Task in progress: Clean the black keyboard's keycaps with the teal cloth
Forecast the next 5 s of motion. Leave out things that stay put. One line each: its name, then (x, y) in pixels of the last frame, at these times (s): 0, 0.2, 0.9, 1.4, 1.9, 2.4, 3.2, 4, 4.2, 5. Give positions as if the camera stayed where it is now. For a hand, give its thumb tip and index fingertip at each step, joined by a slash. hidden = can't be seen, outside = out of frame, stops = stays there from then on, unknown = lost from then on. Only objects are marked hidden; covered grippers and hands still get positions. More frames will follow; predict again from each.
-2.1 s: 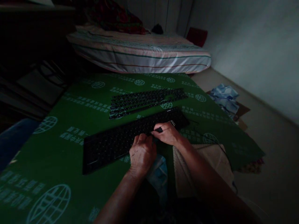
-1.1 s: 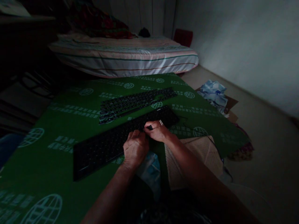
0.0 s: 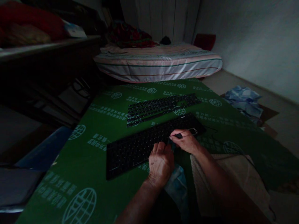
teal cloth: (178, 184) (177, 184) (178, 184) (179, 184) (179, 184) (180, 182) (182, 164) (179, 161) (177, 163) (180, 165)
black-handled wire keycap puller: (180, 136) (179, 136) (179, 137) (180, 137) (179, 137) (181, 138) (187, 138) (186, 141) stops
left hand: (169, 151)/(170, 151) (169, 151)/(171, 150) (170, 152)/(172, 151) (169, 153)/(172, 152) (169, 153)/(172, 152) (171, 156)/(176, 153) (174, 161)/(181, 152) (172, 157)/(178, 148) (170, 154)/(175, 147) (171, 153)/(176, 146)
right hand: (171, 137)/(170, 140) (170, 137)/(170, 139) (171, 139)/(171, 141) (172, 138)/(172, 141) (171, 139)/(171, 142) (172, 140)/(172, 142) (178, 141)/(179, 142) (176, 142)/(178, 147) (175, 143)/(177, 146) (175, 143)/(175, 146)

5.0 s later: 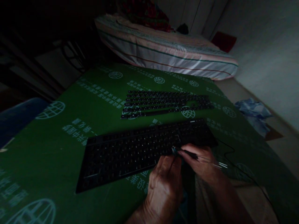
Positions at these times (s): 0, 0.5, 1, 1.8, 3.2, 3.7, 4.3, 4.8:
teal cloth: (185, 190) (184, 187) (186, 189) (185, 203) (185, 211) (178, 211) (185, 217) (193, 209)
black-handled wire keycap puller: (195, 156) (211, 153) (206, 152) hidden (233, 187) (233, 187) hidden hidden
left hand: (175, 168)/(182, 160) (174, 167)/(183, 161) (178, 169)/(187, 165) (181, 177)/(189, 175) (178, 173)/(184, 172) (179, 174)/(185, 172) (184, 178)/(190, 174) (191, 188)/(196, 172)
right hand: (180, 153)/(178, 156) (190, 148)/(192, 155) (189, 148)/(190, 153) (212, 151)/(206, 137) unknown

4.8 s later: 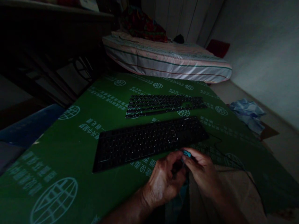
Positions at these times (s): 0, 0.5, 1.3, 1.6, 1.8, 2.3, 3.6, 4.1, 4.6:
teal cloth: (183, 184) (183, 170) (184, 168) (184, 168) (185, 168) (184, 167) (184, 170) (183, 170) (185, 165)
left hand: (182, 168)/(185, 155) (172, 160)/(173, 150) (171, 160)/(172, 151) (170, 161)/(172, 152) (170, 162)/(173, 152) (170, 163)/(173, 154) (170, 162)/(174, 154) (170, 162)/(173, 151) (171, 162)/(172, 150)
right hand: (183, 156)/(178, 150) (179, 140)/(177, 140) (179, 138)/(177, 141) (180, 138)/(177, 141) (179, 139)/(178, 141) (177, 138)/(176, 141) (175, 141)/(173, 144) (175, 140)/(172, 143) (180, 139)/(180, 142)

